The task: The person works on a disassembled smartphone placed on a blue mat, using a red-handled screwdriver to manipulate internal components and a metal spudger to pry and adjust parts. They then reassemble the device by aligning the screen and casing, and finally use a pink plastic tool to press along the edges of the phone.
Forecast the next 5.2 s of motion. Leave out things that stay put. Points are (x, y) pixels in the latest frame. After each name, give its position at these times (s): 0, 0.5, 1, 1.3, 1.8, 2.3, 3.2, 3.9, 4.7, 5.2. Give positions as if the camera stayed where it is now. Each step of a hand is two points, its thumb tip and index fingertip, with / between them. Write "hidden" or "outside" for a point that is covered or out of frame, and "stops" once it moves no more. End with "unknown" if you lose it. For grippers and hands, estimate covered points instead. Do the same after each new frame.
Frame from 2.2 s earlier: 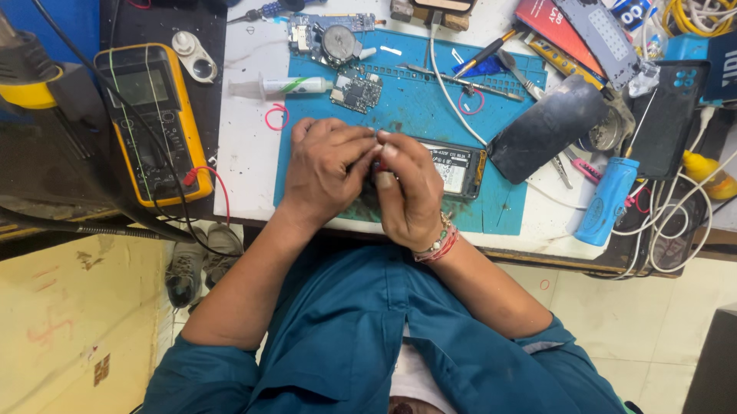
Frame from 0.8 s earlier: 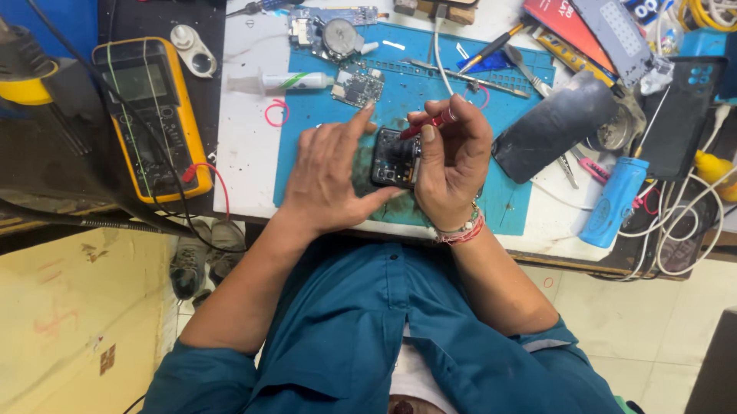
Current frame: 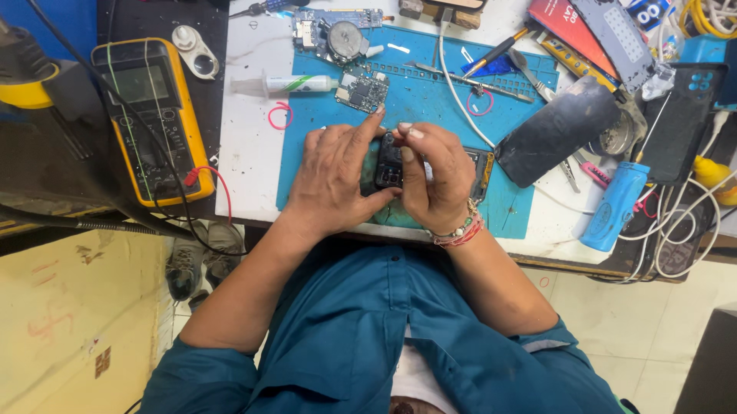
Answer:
opened smartphone: (435, 168) (457, 169) (457, 169) (457, 169) (433, 166) (432, 166) (414, 162) (433, 167) stops
red screwdriver: (398, 138) (386, 136) (394, 121) (388, 128) (391, 120) (395, 119) (422, 112) (384, 125) (385, 115) (388, 118)
left hand: (393, 196)/(378, 108) (355, 100)/(367, 68) (386, 9)/outside (367, 163)/(365, 117) (376, 177)/(373, 118) (376, 172)/(374, 119) (377, 159)/(373, 150) (380, 165)/(376, 157) stops
right hand: (406, 142)/(409, 129) (390, 142)/(389, 129) (397, 141)/(394, 124) (393, 139)/(392, 118) (399, 125)/(392, 111) (411, 126)/(402, 104) (435, 116)/(458, 90) (397, 127)/(387, 110) (388, 109)/(381, 93) (398, 108)/(386, 87)

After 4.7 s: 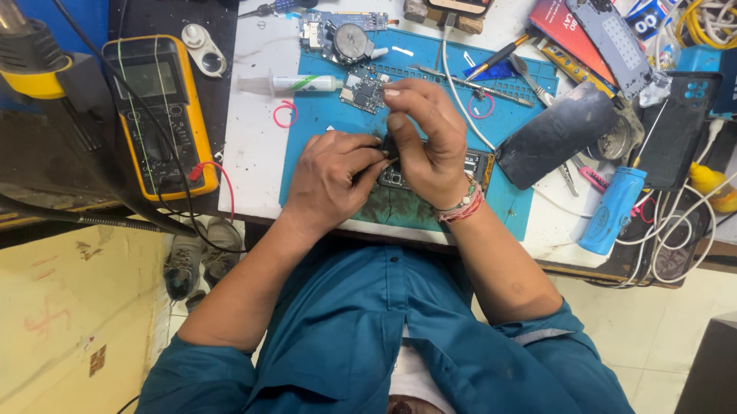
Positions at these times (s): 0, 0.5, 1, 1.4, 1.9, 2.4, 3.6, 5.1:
red screwdriver: (391, 117) (394, 120) (394, 112) (429, 105) (512, 126) (473, 141) (453, 119) (490, 166)
left hand: (384, 165)/(380, 158) (385, 166)/(381, 159) (382, 166)/(380, 159) (379, 154)/(378, 143) (402, 126)/(399, 111) (394, 137)/(381, 135) (375, 124)/(365, 125) (416, 123)/(418, 88)
right hand: (394, 112)/(388, 95) (404, 110)/(394, 90) (387, 115)/(393, 87) (442, 100)/(466, 69) (524, 131)/(566, 110) (475, 147)/(511, 124) (462, 125)/(495, 107) (490, 173)/(534, 145)

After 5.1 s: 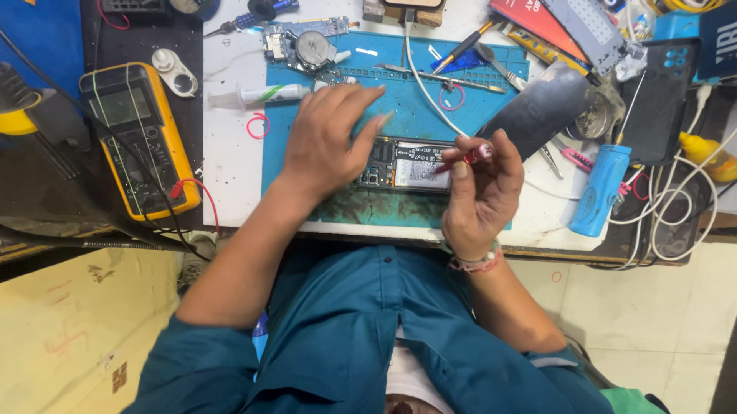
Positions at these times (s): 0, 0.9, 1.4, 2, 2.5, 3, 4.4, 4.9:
red screwdriver: (461, 160) (435, 91) stops
curved metal tweezers: (549, 159) (549, 159) (569, 154) (506, 220) (458, 224) (428, 214) (444, 211) (455, 179)
black phone back cover: (538, 115) (538, 115) (525, 117) (513, 106) stops
left hand: (384, 125)/(380, 91) (379, 199)/(363, 129) (379, 197)/(364, 130) (380, 199)/(364, 139) (381, 199)/(364, 140) (382, 202)/(366, 140) (383, 201)/(366, 138) (383, 193)/(353, 114)
right hand: (460, 167)/(498, 135) (588, 74)/(603, 54) (579, 164)/(588, 166) (493, 217)/(498, 206) (431, 213)/(433, 204) (409, 203)/(417, 192) (423, 198)/(429, 188) (443, 180)/(434, 164)

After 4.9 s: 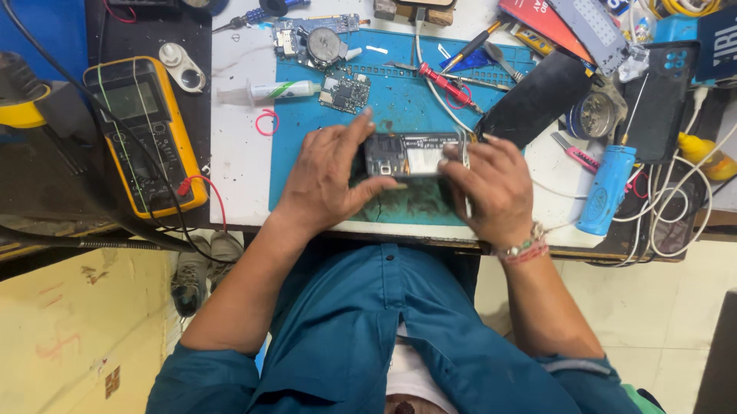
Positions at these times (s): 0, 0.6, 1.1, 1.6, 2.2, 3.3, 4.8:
opened smartphone: (417, 155) (432, 122) (434, 153) (423, 177) (423, 177) (423, 177) (429, 177)
curved metal tweezers: (466, 173) (494, 133) (490, 162) (466, 197) (471, 185) (515, 175) (415, 203)
left hand: (392, 187)/(363, 107) (390, 181)/(348, 95) (395, 199)/(352, 101) (394, 218)/(366, 112) (396, 215)/(372, 117) (398, 213)/(379, 119) (397, 204)/(396, 168)
right hand: (453, 174)/(445, 158) (464, 120)/(463, 102) (471, 161)/(466, 147) (442, 202)/(445, 186) (452, 182)/(452, 170) (503, 165)/(518, 155) (419, 217)/(417, 205)

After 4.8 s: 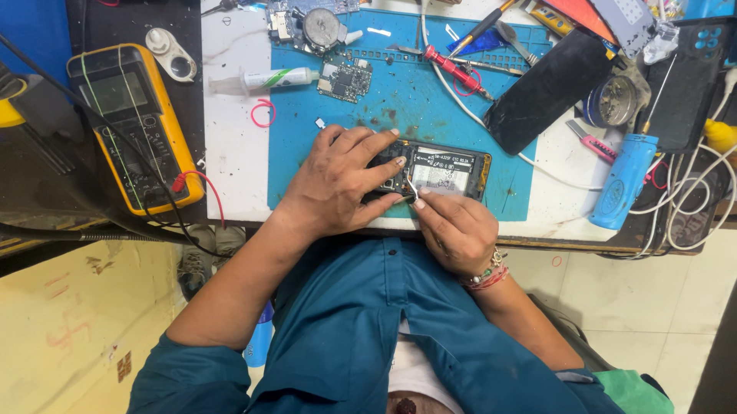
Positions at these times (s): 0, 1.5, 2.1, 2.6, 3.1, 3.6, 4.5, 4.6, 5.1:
curved metal tweezers: (417, 198) (464, 221) (446, 214) (442, 214) (441, 215) (448, 218) (443, 124) (431, 113) (501, 153)
left hand: (397, 198)/(397, 161) (412, 213)/(403, 181) (413, 212)/(406, 183) (412, 213)/(406, 181) (413, 213)/(405, 182) (413, 212)/(406, 182) (412, 212)/(405, 184) (412, 214)/(403, 182) (403, 205)/(392, 155)
right hand: (420, 212)/(419, 200) (442, 208)/(442, 193) (431, 206)/(436, 196) (428, 208)/(433, 196) (427, 207)/(429, 194) (432, 203)/(434, 192) (424, 117)/(428, 107) (415, 108)/(420, 98) (463, 149)/(463, 141)

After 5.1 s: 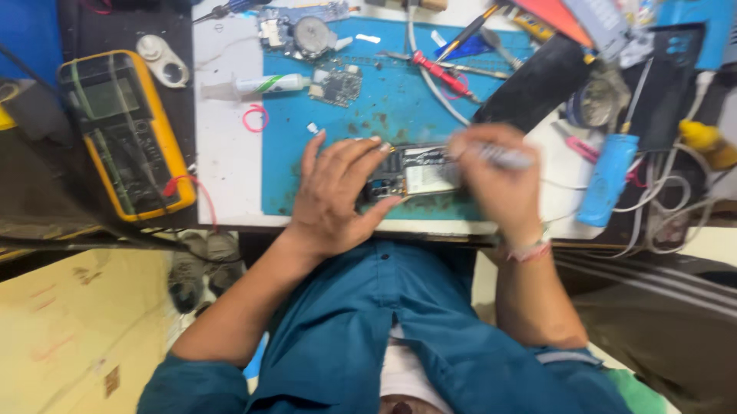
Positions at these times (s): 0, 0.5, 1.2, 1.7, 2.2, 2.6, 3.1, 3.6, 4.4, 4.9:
opened smartphone: (415, 171) (429, 172) (427, 171) (427, 169) (425, 171) (425, 170) (423, 176) (413, 176) stops
curved metal tweezers: (489, 153) (563, 186) (509, 182) (545, 202) (511, 223) (506, 229) (501, 225) (509, 226) (496, 228) (468, 133)
left hand: (395, 204)/(384, 155) (388, 208)/(373, 170) (390, 205)/(379, 138) (390, 208)/(379, 139) (388, 208)/(377, 141) (387, 208)/(379, 146) (386, 209)/(376, 153) (374, 209)/(361, 152) stops
right hand: (453, 149)/(453, 142) (544, 180)/(547, 172) (491, 172)/(499, 162) (520, 187)/(522, 183) (494, 211)/(501, 203) (490, 214)/(497, 205) (493, 209)/(503, 199) (488, 213)/(494, 203) (479, 211)/(485, 204) (446, 125)/(447, 116)

